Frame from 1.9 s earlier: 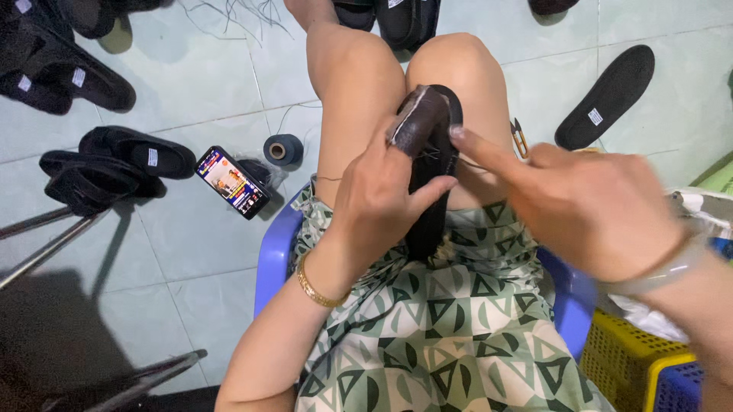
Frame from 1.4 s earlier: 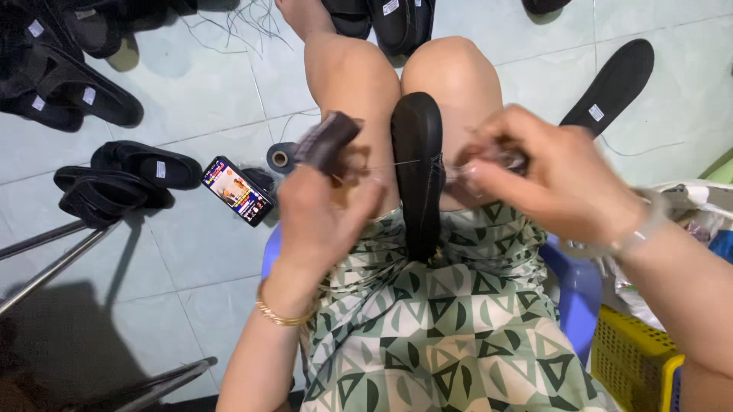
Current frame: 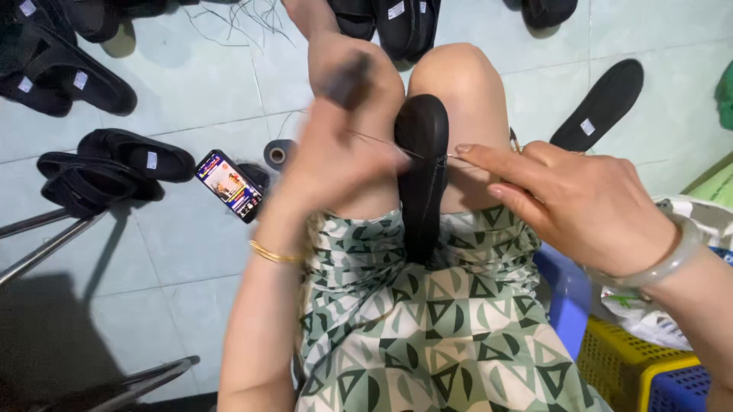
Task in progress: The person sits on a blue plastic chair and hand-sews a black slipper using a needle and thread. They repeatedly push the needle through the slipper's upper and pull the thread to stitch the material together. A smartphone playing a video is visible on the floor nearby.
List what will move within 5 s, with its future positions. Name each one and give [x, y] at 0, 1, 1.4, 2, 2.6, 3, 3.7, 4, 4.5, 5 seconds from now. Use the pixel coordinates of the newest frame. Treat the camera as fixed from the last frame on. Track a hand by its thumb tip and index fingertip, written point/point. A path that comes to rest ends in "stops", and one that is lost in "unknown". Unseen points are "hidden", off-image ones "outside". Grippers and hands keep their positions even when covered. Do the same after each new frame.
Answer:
black slipper: [423, 177] [436, 188] [432, 194] [430, 169] stops
wooden-handled sewing awl: [470, 164] [486, 163] hidden hidden [472, 155] [471, 154] [555, 161] [592, 164] [476, 177] [598, 181]
dark sewing thread: [378, 141] [329, 133] [328, 131] hidden hidden [427, 171] [489, 166] [463, 171] [436, 167] [484, 164]
left hand: [404, 158]/[368, 82] [472, 192]/[441, 99] [469, 187]/[438, 101] [429, 233]/[435, 235] [421, 160]/[416, 118] [413, 171]/[408, 129] [413, 166]/[404, 129] [348, 147]/[327, 121] [433, 201]/[382, 188] outside
right hand: [498, 195]/[470, 157] [541, 174]/[458, 136] [490, 171]/[457, 128] [493, 148]/[473, 132] [486, 168]/[460, 133] [477, 168]/[461, 134] unknown

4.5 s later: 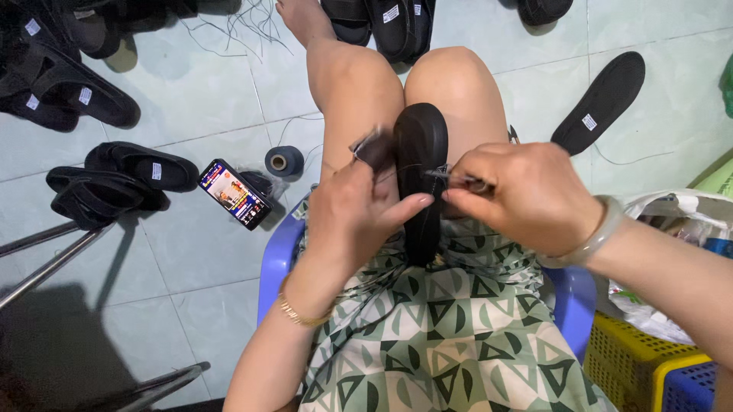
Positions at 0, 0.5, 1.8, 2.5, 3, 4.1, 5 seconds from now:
wooden-handled sewing awl: [470, 181] [591, 181] [456, 161] [481, 168] [473, 171] [493, 183] hidden
dark sewing thread: [429, 172] [475, 169] [320, 148] [411, 162] [429, 161] [436, 172] hidden
left hand: [429, 206]/[378, 194] outside/[330, 2] [451, 199]/[420, 97] [395, 175]/[367, 175] [413, 186]/[404, 165] [418, 216]/[370, 230] outside/[284, 10]
right hand: [449, 199]/[464, 189] [561, 183]/[580, 205] [513, 179]/[468, 163] [463, 191]/[463, 138] [468, 180]/[460, 140] [463, 186]/[461, 173] [563, 215]/[568, 242]

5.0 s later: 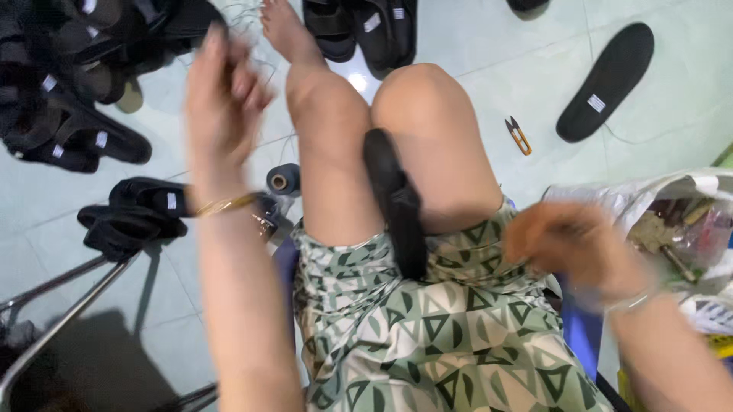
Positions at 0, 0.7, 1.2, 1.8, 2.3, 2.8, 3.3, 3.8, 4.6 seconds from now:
black slipper: [395, 203] [395, 203] [395, 203] [395, 203] [395, 203] [395, 203] [395, 203] [418, 217] [386, 192]
wooden-handled sewing awl: hidden hidden hidden [556, 214] [479, 216] [469, 210] [467, 210] [455, 186] [592, 219]
orange thread snips: [519, 135] [518, 121] [519, 121] [530, 201] [486, 199] [443, 198] [445, 194] [439, 149] [576, 185]
dark sewing thread: hidden [358, 171] hidden hidden [306, 226] [305, 222] [305, 218] [304, 214] [360, 202]
left hand: [211, 45]/[236, 58] [320, 93]/[303, 71] [318, 99]/[256, 71] [422, 212]/[430, 172] [430, 244]/[432, 212] [398, 226]/[398, 195] [345, 225]/[330, 197] [404, 241]/[392, 239] [492, 227]/[460, 236]
right hand: [530, 228]/[536, 257] [510, 135]/[523, 129] [519, 122]/[524, 126] [519, 211]/[532, 180] [445, 213]/[454, 212] [421, 216]/[435, 205] [422, 217]/[429, 195] [410, 195]/[418, 167] [553, 205]/[580, 174]

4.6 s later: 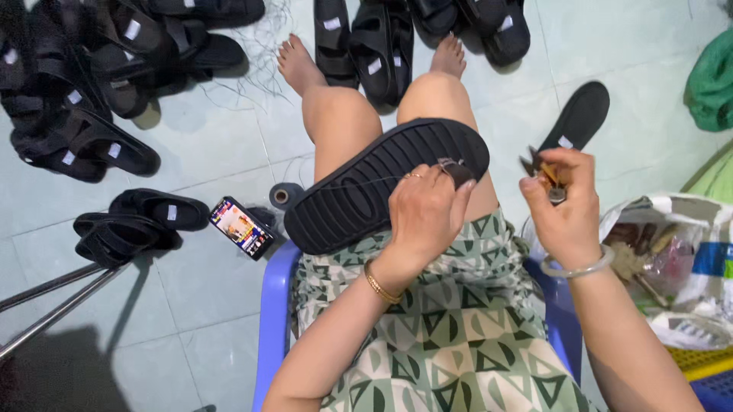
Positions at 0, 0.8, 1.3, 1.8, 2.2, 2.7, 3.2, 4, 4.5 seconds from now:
black slipper: [384, 183] [386, 186] [379, 183] [401, 180] [463, 114] [381, 124] [398, 142] [402, 147] [396, 150]
wooden-handled sewing awl: [557, 195] [530, 198] [525, 203] [497, 207] [472, 211] [437, 216] [452, 206] hidden hidden
orange thread snips: [543, 171] [494, 187] [503, 189] [477, 282] stops
dark sewing thread: [361, 183] [365, 182] [362, 177] [336, 202] [311, 225] [324, 229] [334, 232] [340, 234] [343, 234]
left hand: [474, 191]/[447, 203] [481, 183]/[452, 201] [465, 185]/[451, 187] [306, 193]/[309, 198] [385, 251]/[382, 205] [380, 226]/[365, 243] [420, 245]/[382, 257] [420, 250]/[394, 248] [387, 233]/[402, 243]
right hand: [525, 185]/[544, 157] [488, 193]/[500, 184] [495, 210]/[501, 190] [510, 154]/[505, 151] [536, 183]/[538, 157] [425, 205]/[421, 168] [441, 215]/[435, 192] [450, 228]/[411, 216] [446, 211]/[395, 199]

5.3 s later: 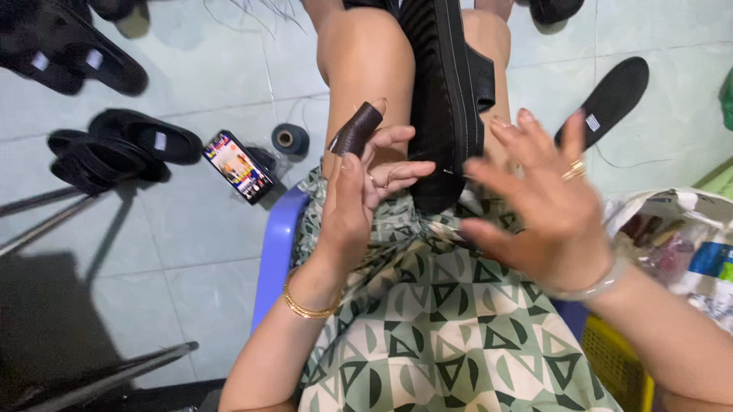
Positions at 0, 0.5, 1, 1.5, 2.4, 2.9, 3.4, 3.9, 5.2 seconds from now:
wooden-handled sewing awl: hidden [566, 202] [566, 202] [566, 202] [504, 187] [478, 181] [465, 180] [459, 181] hidden
dark sewing thread: hidden hidden [354, 183] [366, 159] [405, 162] [422, 163] [419, 180] [415, 176] [525, 167]
left hand: [352, 162]/[382, 115] [424, 193]/[417, 151] [438, 241]/[443, 232] [467, 219]/[439, 203] [396, 177]/[404, 160] [411, 159]/[401, 131] [414, 195]/[412, 198] [416, 187]/[411, 194] [218, 242]/[209, 213]
right hand: [450, 221]/[470, 165] [439, 187]/[453, 198] [434, 184]/[465, 195] [442, 241]/[424, 246] [465, 194]/[485, 191] [471, 199]/[470, 158] [462, 193]/[457, 169] [459, 191]/[450, 168] outside

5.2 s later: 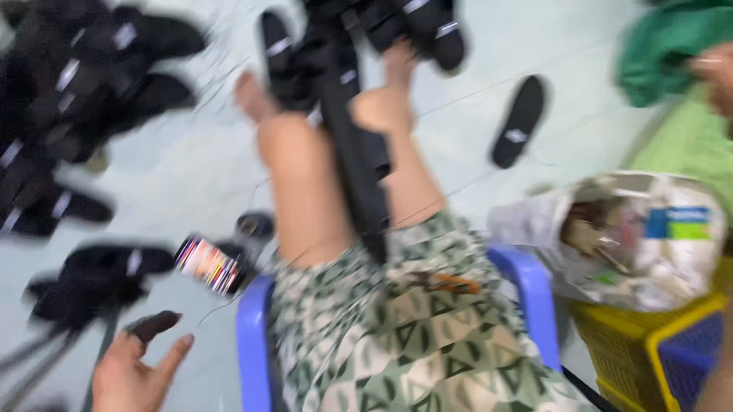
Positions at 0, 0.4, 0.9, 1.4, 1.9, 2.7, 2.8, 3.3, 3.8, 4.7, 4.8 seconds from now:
black slipper: [355, 160] [344, 159] [343, 170] [367, 165] [370, 163] [378, 161] [378, 160] [380, 149] [372, 164] [367, 165] [366, 165]
wooden-handled sewing awl: hidden outside [694, 87] [543, 158] [403, 224] [401, 230] [399, 231] [388, 235] [379, 239] hidden hidden
dark sewing thread: [452, 195] [428, 201] [452, 201] [414, 216] [365, 236] [292, 264] [292, 264] [292, 264] [331, 258] [410, 245] [410, 243]
left hand: [187, 347]/[174, 321] [382, 240]/[321, 192] [387, 249]/[348, 243] [404, 264]/[341, 209] [382, 259]/[357, 244] [384, 263]/[340, 211] [381, 265]/[351, 231] [396, 258]/[339, 207] [363, 308]/[362, 289] [385, 281]/[360, 263] [384, 286]/[353, 288]
right hand: [682, 56]/[695, 61] outside outside [511, 178]/[501, 149] [421, 230]/[376, 232] [421, 235]/[380, 227] [425, 228]/[369, 221] [407, 229]/[368, 213] [403, 237]/[380, 217] [445, 269]/[453, 278] [436, 253]/[446, 262]

